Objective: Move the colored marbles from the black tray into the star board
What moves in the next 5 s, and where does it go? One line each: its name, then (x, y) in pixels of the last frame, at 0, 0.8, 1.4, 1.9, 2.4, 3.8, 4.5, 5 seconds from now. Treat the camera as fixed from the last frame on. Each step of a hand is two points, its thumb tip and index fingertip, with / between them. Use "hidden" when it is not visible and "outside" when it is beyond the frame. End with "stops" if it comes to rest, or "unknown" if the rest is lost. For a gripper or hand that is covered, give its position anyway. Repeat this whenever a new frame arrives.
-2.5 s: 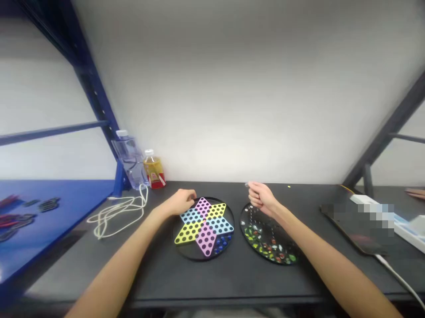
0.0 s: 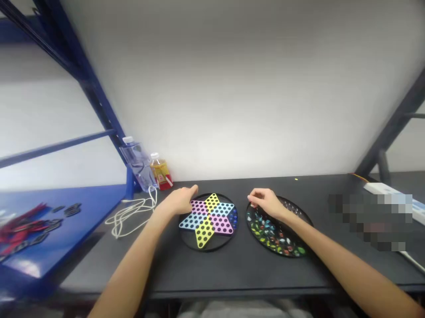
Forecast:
bunch of blue marbles: (233, 217) (234, 214) (235, 211) (236, 212) (236, 210) hidden (238, 213) (247, 202)
left hand: (188, 203)/(197, 194) (202, 199)/(203, 199) stops
right hand: (249, 197)/(252, 202) (238, 213)/(238, 214) (234, 207)/(237, 208) (236, 198)/(238, 205) (234, 207)/(236, 207) (235, 216)/(232, 218) (235, 203)/(245, 211) (236, 217)/(238, 214)

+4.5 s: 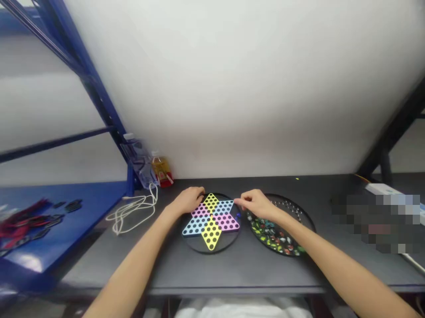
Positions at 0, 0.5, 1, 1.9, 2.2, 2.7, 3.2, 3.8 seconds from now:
bunch of blue marbles: (238, 212) (248, 202) (257, 191) hidden hidden (269, 189) (262, 196) (253, 205)
right hand: (236, 202)/(246, 210) (236, 215)/(239, 213) (253, 178)/(255, 190) (235, 214)/(236, 211) (238, 202)/(238, 203) (264, 175)/(267, 187) (249, 188)/(254, 202) (247, 191)/(249, 205)

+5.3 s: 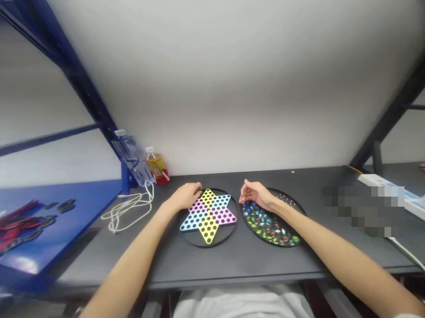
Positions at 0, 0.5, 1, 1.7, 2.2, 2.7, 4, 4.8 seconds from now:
multicolored star game board: (209, 216) (209, 216) (209, 216) (202, 187) (222, 178) (223, 163) (204, 206) (206, 216)
left hand: (202, 192)/(202, 192) (202, 192)/(202, 192) (202, 192)/(202, 193) (187, 163)/(188, 164) (233, 197)/(245, 184) (220, 186)/(224, 167) (195, 185)/(194, 186) (197, 192)/(197, 192)
right hand: (247, 180)/(244, 195) (247, 179)/(244, 194) (243, 187)/(244, 194) (236, 175)/(233, 179) unknown

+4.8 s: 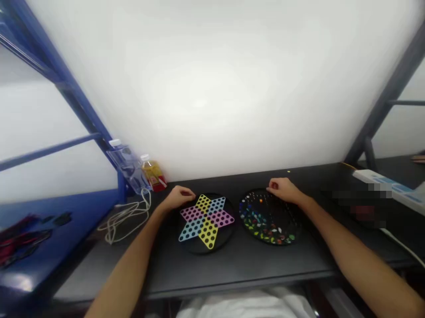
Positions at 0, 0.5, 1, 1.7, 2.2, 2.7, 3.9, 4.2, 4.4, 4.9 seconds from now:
left hand: (194, 198)/(195, 198) (195, 197)/(195, 198) (192, 190)/(190, 195) (185, 188)/(188, 185) stops
right hand: (269, 189)/(272, 191) (266, 188)/(269, 190) (265, 187)/(269, 190) (275, 177)/(274, 175) stops

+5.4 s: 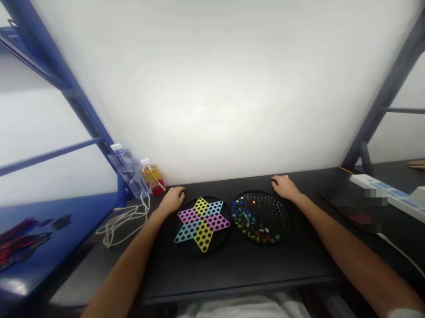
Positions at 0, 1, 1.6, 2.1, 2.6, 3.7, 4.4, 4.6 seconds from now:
bunch of blue marbles: (238, 210) (238, 210) (238, 210) (238, 210) (238, 210) (238, 210) (238, 210) (247, 191)
orange marble: (254, 202) (254, 202) (254, 202) (247, 200) (233, 206) (203, 219) stops
left hand: (184, 193)/(187, 190) (184, 193)/(188, 190) (184, 193)/(187, 190) (202, 190)/(206, 184) (230, 212)/(235, 208) (203, 223)/(203, 218) (188, 190)/(188, 191) (188, 191)/(188, 192)
right hand: (273, 182)/(272, 179) (273, 183)/(272, 179) (260, 198)/(258, 196) (247, 202)/(247, 202) (232, 210)/(232, 207) (239, 194)/(240, 197) (242, 201)/(241, 199) (246, 188)/(244, 189)

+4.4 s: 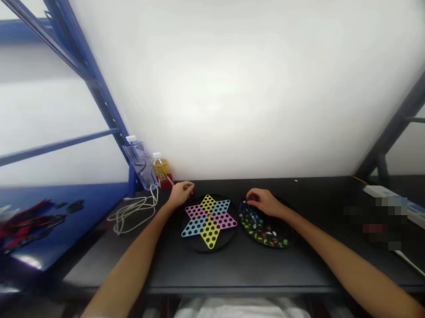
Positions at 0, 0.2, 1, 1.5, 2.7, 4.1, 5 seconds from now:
bunch of blue marbles: (246, 208) (255, 191) hidden hidden hidden hidden hidden
right hand: (249, 201)/(248, 198) (254, 188)/(252, 188) (253, 194)/(255, 198) (255, 211)/(257, 210) (242, 203)/(243, 205) (244, 197)/(252, 204) (244, 209)/(245, 209)

